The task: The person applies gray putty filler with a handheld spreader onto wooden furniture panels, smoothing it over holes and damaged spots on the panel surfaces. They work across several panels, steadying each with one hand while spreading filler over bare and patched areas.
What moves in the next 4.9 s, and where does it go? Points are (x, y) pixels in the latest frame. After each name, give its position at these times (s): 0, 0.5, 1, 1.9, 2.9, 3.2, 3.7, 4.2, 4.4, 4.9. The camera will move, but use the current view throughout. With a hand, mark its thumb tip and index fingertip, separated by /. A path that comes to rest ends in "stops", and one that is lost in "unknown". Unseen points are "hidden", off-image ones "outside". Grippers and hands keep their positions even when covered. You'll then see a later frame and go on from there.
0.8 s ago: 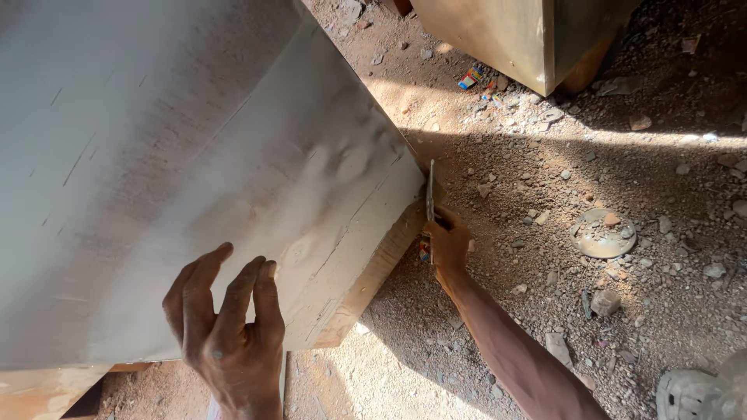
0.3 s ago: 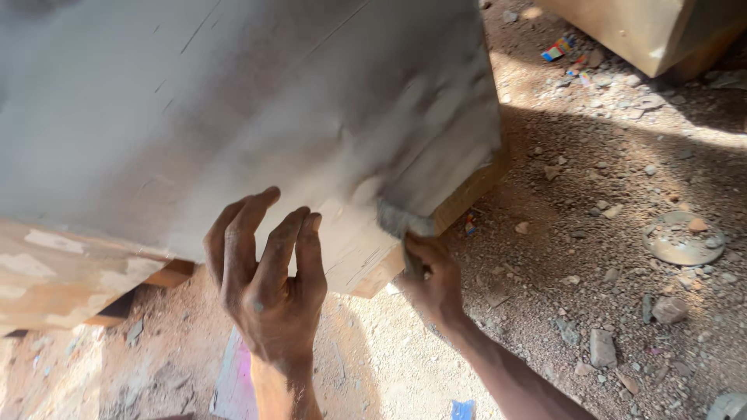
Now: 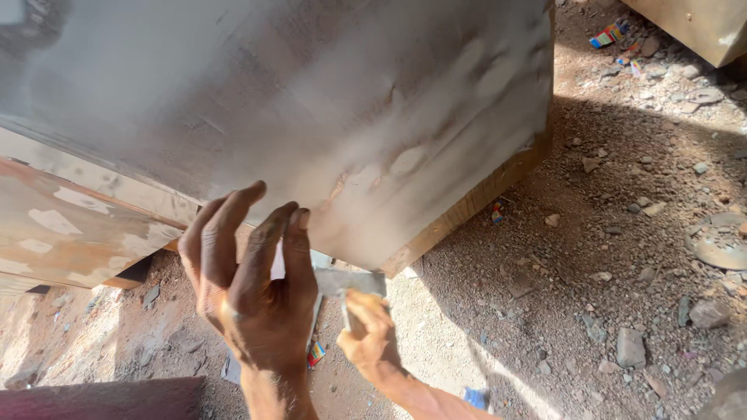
metal putty spreader: (349, 286) (481, 243) (543, 157) (522, 185) (466, 214) (420, 252) (370, 289) (487, 243) (532, 179) (546, 147)
left hand: (305, 211)/(294, 209) (266, 200)/(273, 185) (332, 176)/(338, 163) (268, 214)/(275, 202) (328, 191)/(328, 177) (240, 252)/(243, 230) (188, 281)/(187, 258) (255, 212)/(246, 187) (305, 187)/(304, 168) (350, 179)/(351, 158)
right hand: (342, 319)/(343, 287) (495, 266)/(478, 241) (528, 196)/(542, 168) (501, 210)/(514, 192) (441, 239)/(457, 209) (388, 275)/(412, 249) (328, 312)/(345, 288) (467, 272)/(482, 245) (511, 211)/(530, 185) (527, 179)/(547, 150)

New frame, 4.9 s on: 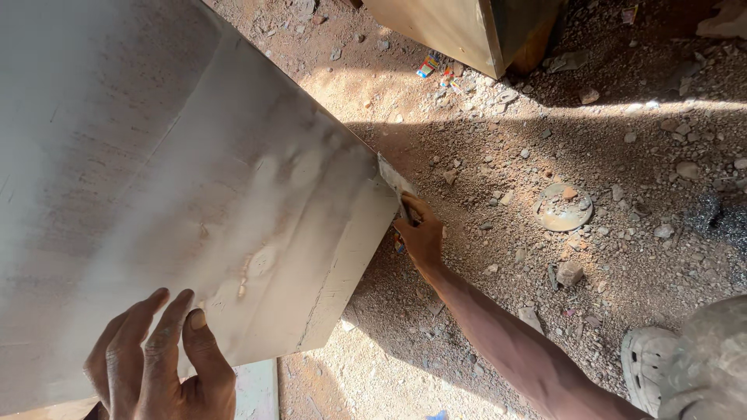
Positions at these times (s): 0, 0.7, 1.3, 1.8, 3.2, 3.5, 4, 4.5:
metal putty spreader: (397, 184) (330, 323) (316, 392) (396, 268) (287, 414) (348, 307) (337, 309) (309, 407)
left hand: (191, 315)/(183, 298) (129, 377)/(126, 357) (90, 407)/(88, 391) (132, 339)/(131, 327) (123, 396)/(115, 383) (122, 371)/(112, 357) (149, 353)/(142, 339) (114, 398)/(105, 391)
right hand: (393, 216)/(399, 186) (329, 360)/(326, 329) (336, 419)/(327, 396) (396, 303)/(399, 281) outside (349, 335)/(344, 310) (337, 343)/(332, 317) outside/(311, 410)

